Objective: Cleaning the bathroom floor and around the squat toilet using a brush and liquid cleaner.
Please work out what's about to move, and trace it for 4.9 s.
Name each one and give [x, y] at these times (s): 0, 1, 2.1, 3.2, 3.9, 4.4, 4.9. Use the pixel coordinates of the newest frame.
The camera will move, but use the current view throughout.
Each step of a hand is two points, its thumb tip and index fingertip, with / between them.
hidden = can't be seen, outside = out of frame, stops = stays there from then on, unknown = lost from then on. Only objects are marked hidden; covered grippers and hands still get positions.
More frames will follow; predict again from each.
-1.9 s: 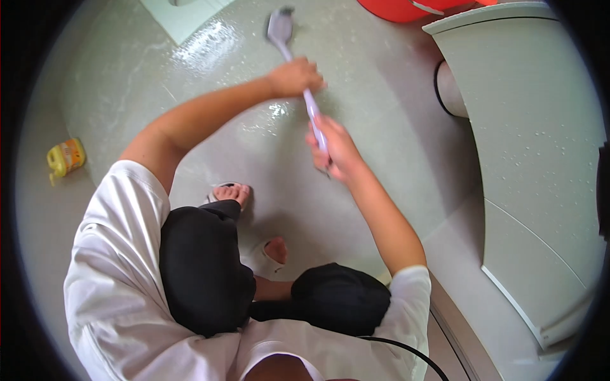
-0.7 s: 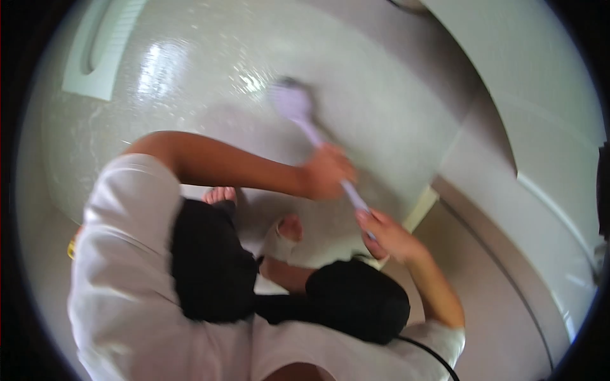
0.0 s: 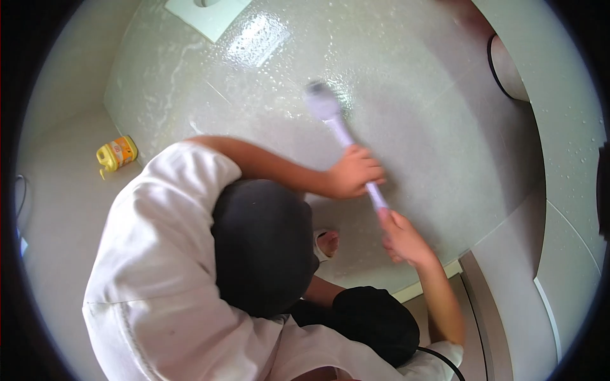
lavender long-handled scrub brush: [351, 152] [291, 107] [186, 116] outside hidden hidden hidden
left hand: [376, 185]/[372, 180] [125, 271]/[129, 265] [260, 316]/[286, 279] [151, 282]/[162, 277] unknown
right hand: [380, 208]/[378, 227] [313, 151]/[320, 159] [198, 102]/[217, 103] outside unknown

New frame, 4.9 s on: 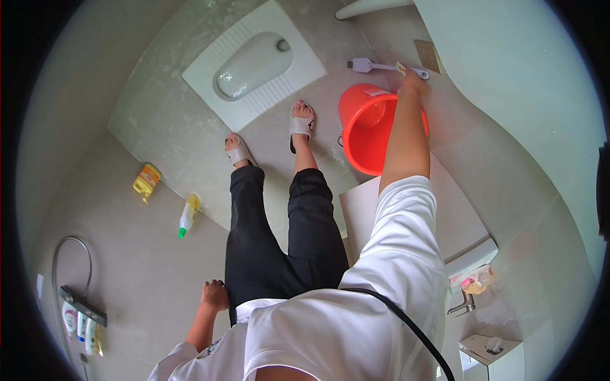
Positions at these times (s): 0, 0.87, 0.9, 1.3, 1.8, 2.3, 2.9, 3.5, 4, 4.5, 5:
left hand: [224, 299]/[223, 293] [213, 274]/[213, 269] [210, 275]/[212, 272] [221, 295]/[224, 295] [244, 272]/[250, 270] [65, 263]/[64, 241] unknown
right hand: [407, 71]/[412, 76] outside outside unknown

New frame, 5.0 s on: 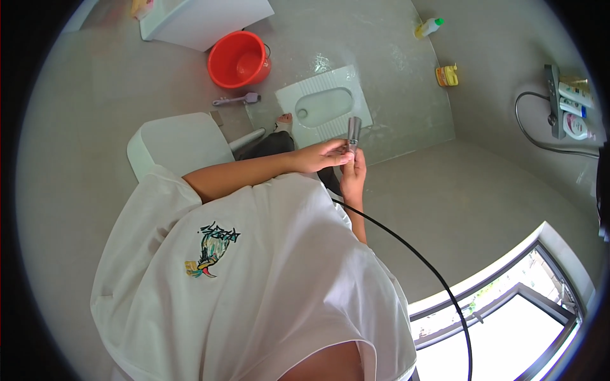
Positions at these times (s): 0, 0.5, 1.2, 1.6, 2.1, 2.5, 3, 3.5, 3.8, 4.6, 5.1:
chrome handheld bidet sprayer: [354, 138] [376, 166] [363, 160] [378, 178] [374, 174] [362, 147] [333, 154] [358, 143] [357, 146] [357, 154] [357, 147]
left hand: [347, 161]/[355, 150] [370, 181]/[371, 177] [361, 176]/[363, 171] [371, 190]/[372, 189] [356, 193]/[358, 191] [341, 241]/[341, 244] [342, 234]/[343, 237] [342, 231]/[348, 229] [346, 218]/[348, 217] [361, 185]/[364, 168] [360, 177]/[359, 156]
right hand: [344, 154]/[341, 149] [365, 177]/[363, 173] [357, 174]/[357, 172] [367, 187]/[365, 190] [367, 183]/[360, 187] [360, 163]/[351, 169] [339, 168]/[338, 169] [365, 157]/[357, 162] [360, 162]/[353, 165] [353, 173]/[349, 168] [355, 166]/[348, 162]

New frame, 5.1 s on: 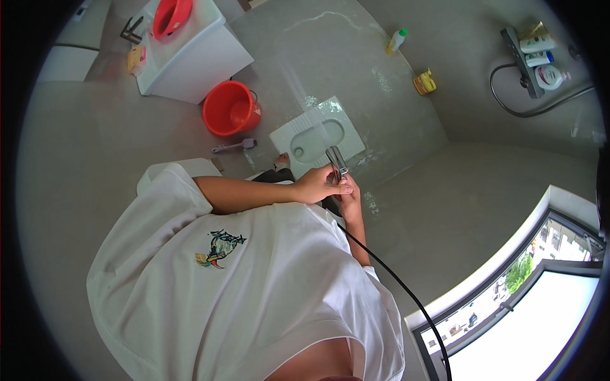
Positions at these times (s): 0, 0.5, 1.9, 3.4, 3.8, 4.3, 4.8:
chrome handheld bidet sprayer: [338, 165] [341, 156] [356, 175] [350, 163] [355, 169] [343, 165] [341, 158]
left hand: [346, 191]/[343, 173] [349, 183]/[340, 168] [351, 205]/[358, 179] [349, 193]/[347, 175] [350, 197]/[353, 180] [343, 190]/[350, 170] [343, 182]/[346, 167]
right hand: [340, 182]/[334, 181] [344, 172]/[335, 169] [350, 189]/[349, 181] [347, 180]/[344, 176] [349, 184]/[348, 182] [340, 178]/[342, 172] [338, 176]/[343, 172]

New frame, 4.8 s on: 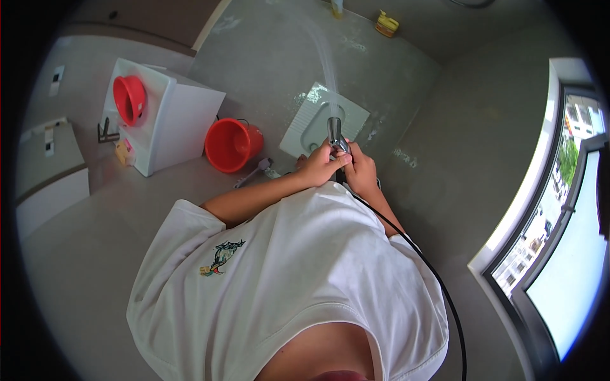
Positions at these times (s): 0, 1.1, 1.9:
chrome handheld bidet sprayer: [336, 138] [334, 139] [366, 154]
left hand: [349, 159]/[346, 144] [347, 156]/[343, 142] [367, 174]/[373, 165]
right hand: [342, 156]/[345, 150] [341, 155]/[341, 148] [364, 175]/[372, 167]

